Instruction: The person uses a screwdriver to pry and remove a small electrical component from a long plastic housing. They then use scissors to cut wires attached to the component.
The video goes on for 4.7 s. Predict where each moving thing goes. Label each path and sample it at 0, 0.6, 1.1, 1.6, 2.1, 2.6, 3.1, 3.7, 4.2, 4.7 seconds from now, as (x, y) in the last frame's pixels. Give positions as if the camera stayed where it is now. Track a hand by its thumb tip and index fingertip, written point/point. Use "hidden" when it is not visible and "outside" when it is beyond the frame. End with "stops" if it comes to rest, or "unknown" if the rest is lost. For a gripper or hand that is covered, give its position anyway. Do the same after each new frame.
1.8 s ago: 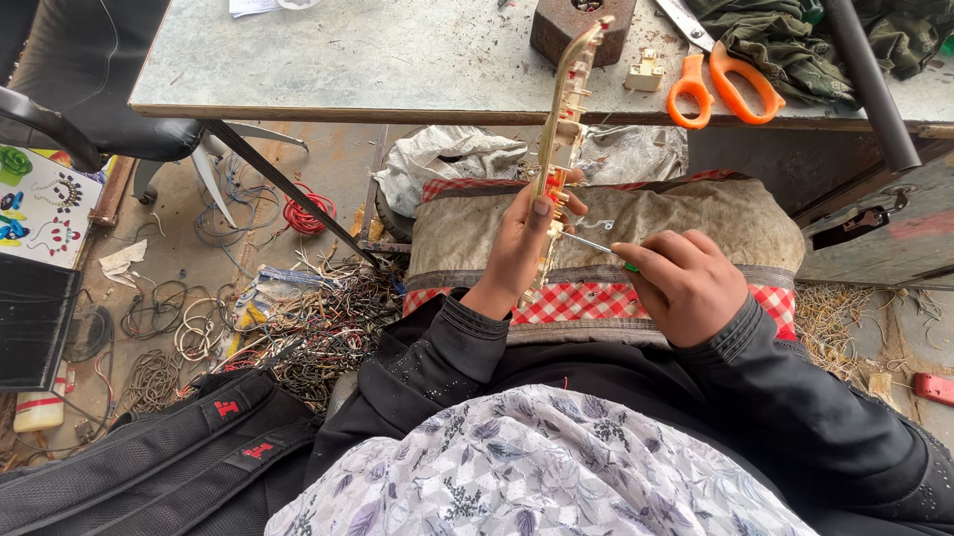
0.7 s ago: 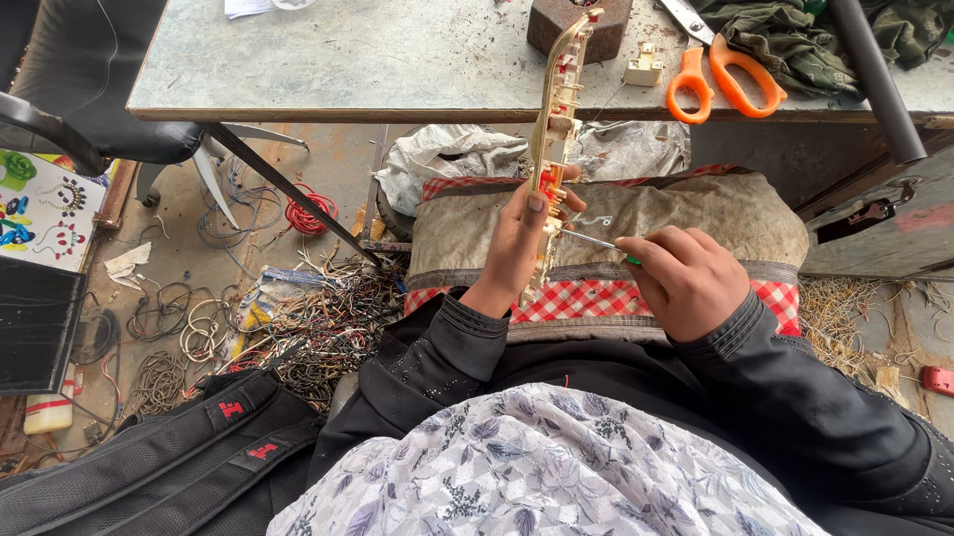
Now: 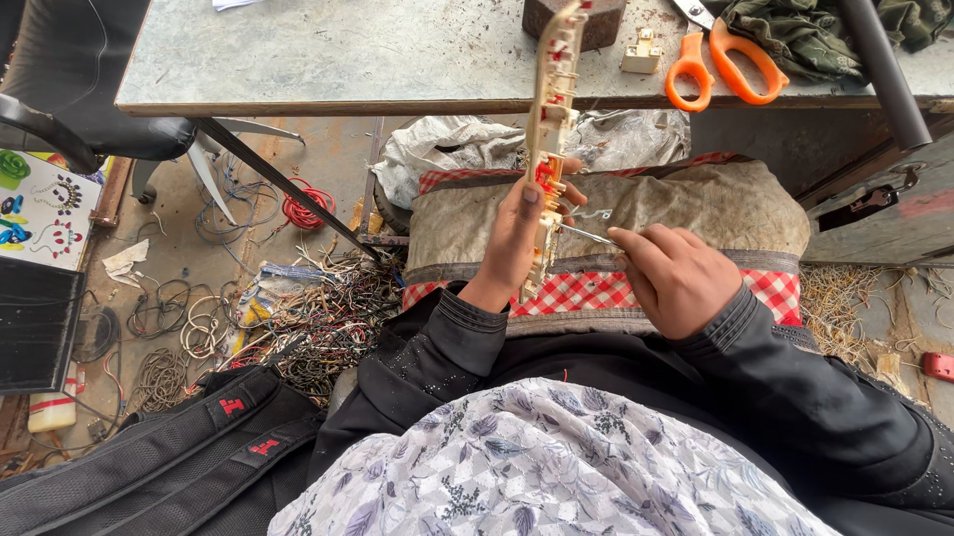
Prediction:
cream and red power strip housing: (552, 149) (564, 159) (602, 176) (593, 170) (583, 168) (561, 170) (591, 173) (618, 178) (620, 175) (624, 184)
green-handled screwdriver: (620, 247) (640, 262) (643, 271) (636, 293) (648, 298) (595, 339) (631, 312) (630, 289) (634, 286) (632, 279)
left hand: (526, 190)/(575, 168) (535, 194)/(602, 181) (569, 205)/(632, 200) (558, 201)/(628, 194) (546, 196)/(621, 192) (523, 192)/(606, 189) (564, 216)/(613, 193) (587, 224)/(629, 205) (587, 220)/(632, 204) (593, 219)/(632, 209)
right hand: (623, 261)/(614, 228) (622, 266)/(622, 247) (621, 264)/(612, 246) (604, 285)/(613, 229) (612, 280)/(612, 248) (591, 315)/(581, 301) (618, 278)/(603, 257) (608, 269)/(604, 250) stops

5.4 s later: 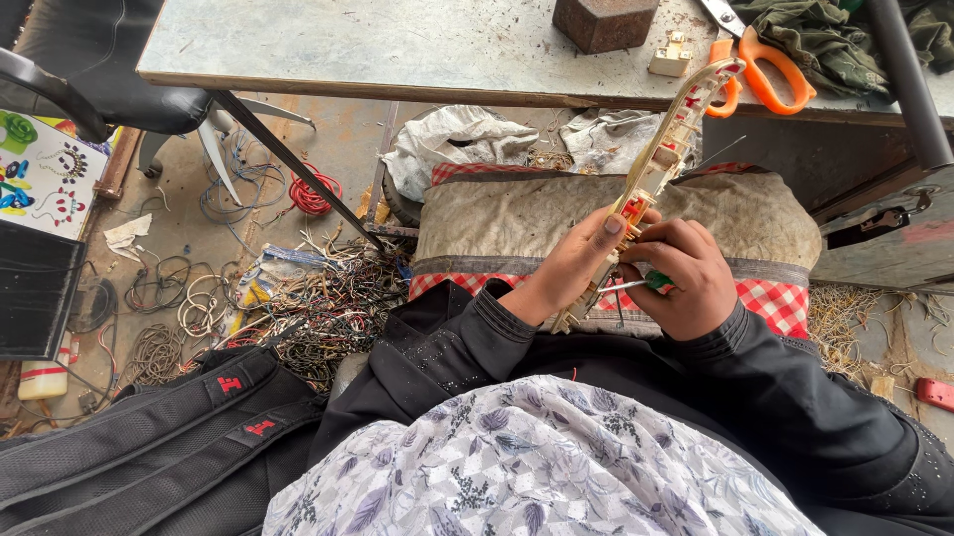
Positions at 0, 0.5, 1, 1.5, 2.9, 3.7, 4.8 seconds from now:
cream and red power strip housing: (645, 189) (644, 188) (644, 189) (633, 184) (548, 154) (499, 146) (537, 154)
green-handled screwdriver: (648, 281) (646, 277) (647, 275) (649, 276) (657, 272) (619, 280) (617, 258)
left hand: (611, 220)/(652, 216) (612, 222)/(650, 215) (612, 222)/(649, 215) (603, 218)/(644, 213) (517, 183)/(597, 168) (464, 187)/(570, 155) (516, 208)/(578, 159)
right hand: (624, 276)/(626, 255) (632, 277)/(627, 254) (631, 276)/(623, 253) (639, 278)/(638, 257) (627, 285)/(649, 241) (638, 291)/(606, 264) (640, 277)/(619, 250)

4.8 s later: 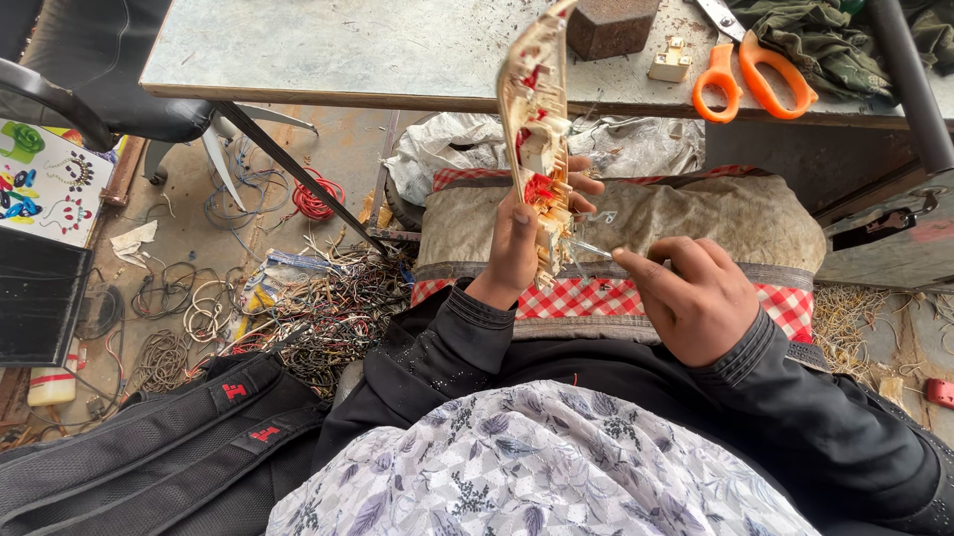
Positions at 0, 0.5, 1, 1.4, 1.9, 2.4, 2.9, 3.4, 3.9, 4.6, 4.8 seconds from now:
cream and red power strip housing: (538, 156) (497, 148) (499, 149) (505, 150) (540, 153) (556, 149) (556, 151) (591, 181) (567, 180) (548, 166) (625, 184)
green-handled screwdriver: (619, 259) (627, 278) (624, 286) (619, 286) (623, 266) (630, 269) (643, 260) (655, 262) (651, 264) (640, 259) (691, 228)
left hand: (517, 210)/(579, 161) (466, 184)/(564, 158) (458, 184)/(568, 158) (469, 190)/(579, 163) (516, 203)/(582, 163) (531, 206)/(584, 166) (534, 200)/(584, 162) (579, 237)/(614, 187) (562, 237)/(605, 183) (554, 215)/(574, 159) (620, 239)/(584, 161)
right hand: (642, 277)/(621, 251) (635, 294)/(623, 265) (640, 292)/(620, 276) (636, 292)/(616, 278) (635, 285)/(619, 255) (635, 285)/(623, 256) (645, 269)/(640, 251) (629, 261)/(618, 253) (634, 261)/(618, 254) (635, 261)/(633, 254) (667, 226)/(668, 218)

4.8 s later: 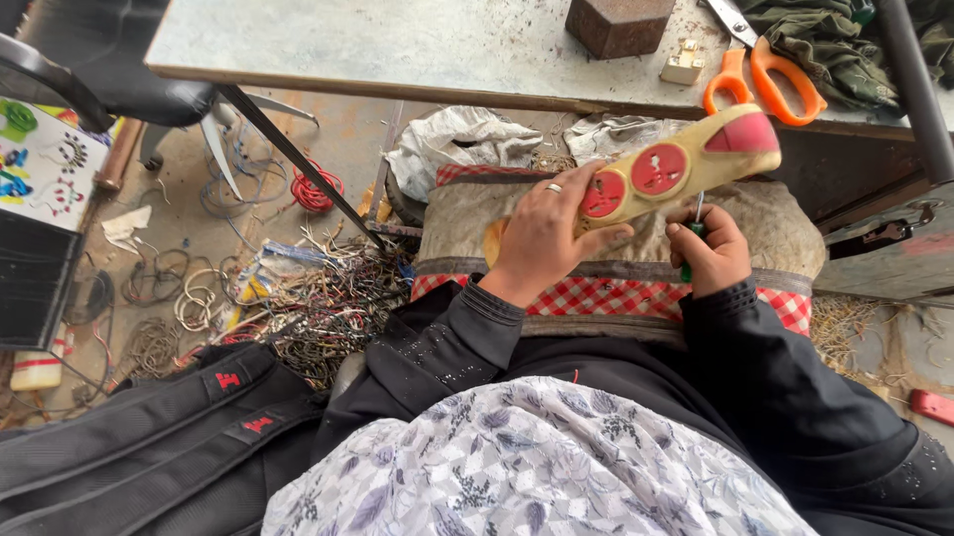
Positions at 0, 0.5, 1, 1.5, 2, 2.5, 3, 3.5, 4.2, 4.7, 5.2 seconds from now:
cream and red power strip housing: (634, 182) (527, 146) (545, 152) (524, 156) (506, 148) (499, 150) (510, 158) (560, 160) (524, 153) (528, 149) (556, 153)
green-handled screwdriver: (696, 228) (672, 239) (654, 262) (627, 287) (624, 302) (628, 299) (622, 297) (638, 282) (635, 277) (639, 274) (640, 264)
left hand: (627, 237)/(593, 158) (487, 154)/(573, 145) (499, 164)/(595, 154) (478, 164)/(570, 152) (461, 173)/(559, 143) (455, 191)/(560, 157) (474, 211)/(576, 166) (531, 225)/(589, 166) (502, 211)/(583, 162) (511, 213)/(585, 160) (535, 218)/(583, 164)
right hand: (672, 226)/(673, 218) (658, 248)/(647, 228) (631, 278)/(630, 253) (631, 310)/(619, 270) (628, 315)/(608, 284) (638, 315)/(616, 286) (638, 301)/(605, 287) (642, 295)/(629, 262) (643, 292)/(628, 263) (644, 288)/(636, 259) (650, 282)/(643, 254)

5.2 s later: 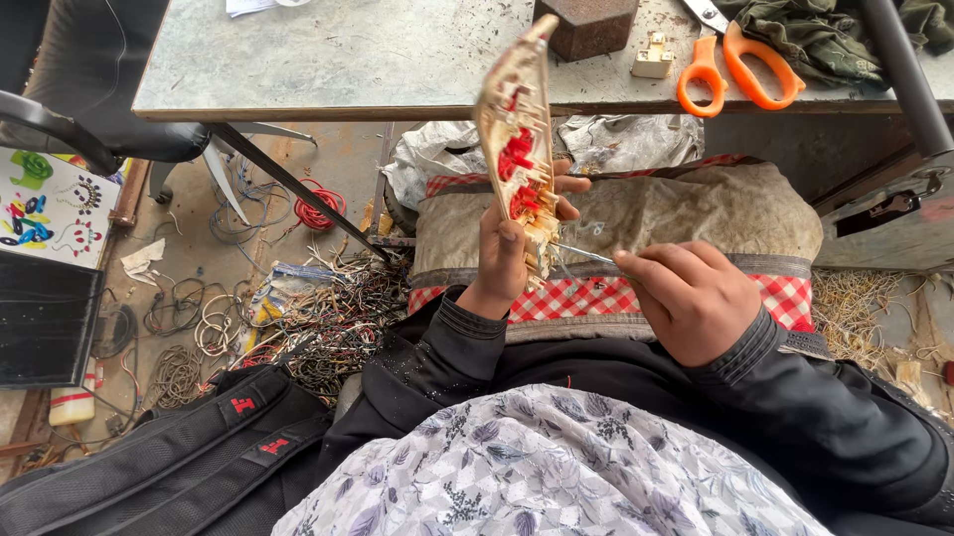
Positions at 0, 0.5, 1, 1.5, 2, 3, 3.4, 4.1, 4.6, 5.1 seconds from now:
cream and red power strip housing: (523, 161) (517, 159) (523, 159) (505, 160) (546, 179) (625, 174) (498, 149) (510, 149) (557, 138) (552, 140)
green-handled screwdriver: (619, 264) (623, 271) (624, 271) (648, 264) (647, 270) (657, 266) (615, 280) (616, 282) (626, 255) (630, 258)
left hand: (506, 228)/(553, 168) (499, 229)/(548, 163) (507, 228)/(561, 167) (495, 223)/(555, 163) (531, 247)/(597, 187) (604, 257)/(618, 198) (461, 185)/(542, 139) (477, 195)/(562, 146) (537, 209)/(570, 168) (531, 208)/(569, 174)
right hand: (631, 280)/(620, 254) (621, 290)/(618, 248) (616, 290)/(613, 252) (630, 270)/(627, 254) (608, 276)/(599, 264) (624, 254)/(616, 256) (618, 302)/(601, 254) (616, 300)/(593, 257) (639, 274)/(621, 233) (639, 277)/(626, 242)

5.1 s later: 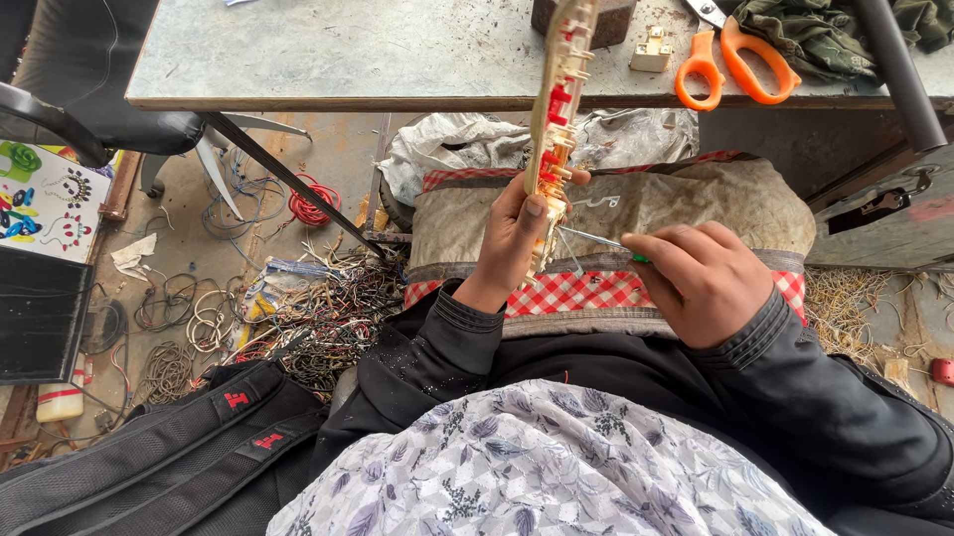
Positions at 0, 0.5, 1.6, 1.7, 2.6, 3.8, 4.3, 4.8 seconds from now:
cream and red power strip housing: (556, 134) (551, 134) (660, 167) (659, 166) (548, 151) (631, 174) (500, 146) (547, 145)
green-handled screwdriver: (632, 253) (631, 254) (653, 264) (649, 265) (647, 269) (655, 268) (630, 255) (646, 246)
left hand: (534, 201)/(571, 168) (531, 200)/(569, 165) (625, 258)/(618, 190) (625, 260)/(619, 185) (510, 197)/(601, 168) (599, 264)/(614, 192) (465, 174)/(549, 138) (520, 187)/(606, 181)
right hand: (641, 273)/(628, 238) (640, 270)/(629, 239) (630, 250)/(618, 252) (628, 249)/(622, 256) (607, 276)/(598, 261) (621, 269)/(621, 261) (610, 288)/(607, 250) (608, 279)/(621, 223)

